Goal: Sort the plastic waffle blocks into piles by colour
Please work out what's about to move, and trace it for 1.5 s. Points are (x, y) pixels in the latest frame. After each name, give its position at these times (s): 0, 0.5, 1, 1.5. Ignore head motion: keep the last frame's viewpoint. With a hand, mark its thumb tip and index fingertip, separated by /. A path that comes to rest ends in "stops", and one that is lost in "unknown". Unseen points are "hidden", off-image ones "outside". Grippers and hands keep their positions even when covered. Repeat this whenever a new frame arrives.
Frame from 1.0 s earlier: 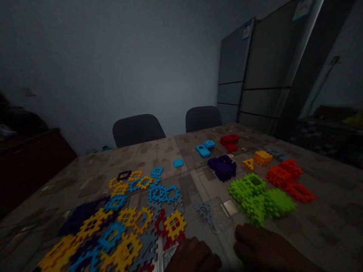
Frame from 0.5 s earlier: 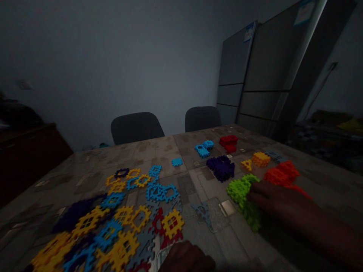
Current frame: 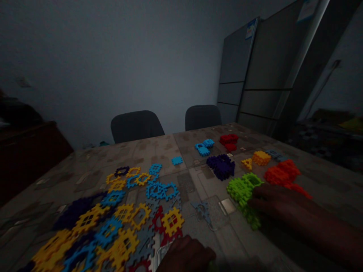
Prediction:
green waffle block: hidden (223, 241) (265, 197) (264, 199)
left hand: (211, 271)/(208, 262) (234, 257)/(223, 226) (220, 246)/(222, 217) (230, 261)/(233, 230)
right hand: (266, 203)/(257, 212) (243, 241)/(229, 232) (265, 183)/(260, 189) (260, 191)/(260, 193)

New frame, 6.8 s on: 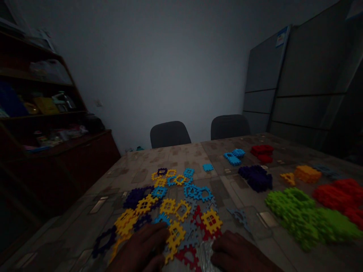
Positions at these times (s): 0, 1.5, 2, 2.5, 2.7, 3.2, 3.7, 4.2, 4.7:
yellow window waffle block: (211, 221) (215, 241) (218, 248) (220, 253) (220, 250) (220, 244) (221, 245) (221, 248) (221, 251)
yellow window waffle block: (175, 235) (174, 255) stops
light blue window waffle block: (162, 221) (169, 227) (171, 228) (170, 233) (172, 226) (172, 235) (173, 238) (173, 240) (175, 244)
left hand: (155, 253)/(165, 233) (156, 248)/(165, 229) (157, 250)/(165, 232) (159, 250)/(169, 235) (158, 252)/(167, 235) (163, 246)/(168, 243) (160, 258)/(168, 228) (165, 259)/(171, 227) outside/(178, 234)
right hand: (218, 268)/(214, 266) (226, 248)/(209, 237) (225, 252)/(211, 240) (220, 269)/(209, 239) (223, 264)/(210, 240) (220, 260)/(209, 234) (228, 259)/(213, 229) (228, 268)/(214, 229) (231, 263)/(212, 233)

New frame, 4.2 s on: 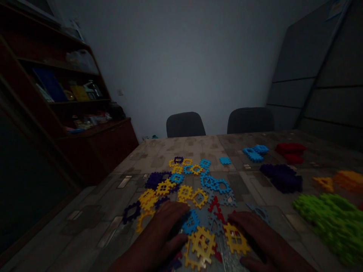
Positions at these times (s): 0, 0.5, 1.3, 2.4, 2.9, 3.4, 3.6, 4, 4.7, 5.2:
yellow window waffle block: (236, 238) (237, 242) (239, 239) (238, 242) (241, 242) (240, 240) (241, 247) outside hidden hidden
yellow window waffle block: (204, 242) (204, 242) (199, 252) hidden hidden (214, 270) outside outside outside outside
light blue window waffle block: (191, 222) (194, 226) (195, 215) stops
left hand: (183, 237)/(188, 210) (189, 254)/(196, 218) outside/(204, 232) unknown
right hand: (243, 258)/(230, 220) (247, 255)/(229, 223) (250, 251)/(232, 217) (249, 257)/(230, 219) (255, 256)/(229, 218) (252, 258)/(229, 215) (250, 264)/(228, 218) outside/(215, 236) outside/(202, 240) (223, 260)/(208, 240)

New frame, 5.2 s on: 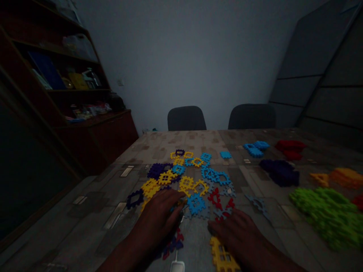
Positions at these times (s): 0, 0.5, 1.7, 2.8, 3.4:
yellow window waffle block: (224, 255) (222, 263) (226, 266) stops
left hand: (179, 206)/(186, 198) (176, 204)/(183, 196) (171, 203)/(179, 196) (166, 214)/(176, 203) (165, 208)/(175, 198)
right hand: (221, 244)/(207, 226) (219, 252)/(204, 234) (220, 267)/(206, 238) (221, 264)/(205, 238) (243, 260)/(223, 211)

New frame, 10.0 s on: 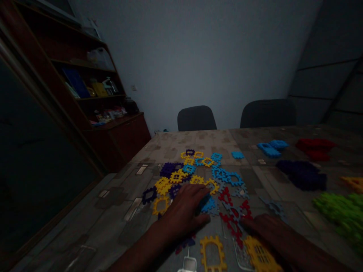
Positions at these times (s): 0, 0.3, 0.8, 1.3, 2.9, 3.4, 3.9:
yellow open frame block: hidden hidden hidden hidden (194, 194) (217, 231) (216, 251)
left hand: (204, 220)/(210, 192) (200, 219)/(206, 195) (201, 224)/(206, 194) (199, 217)/(205, 194) (188, 205)/(197, 184) (208, 231)/(217, 214) (219, 271)/(223, 239)

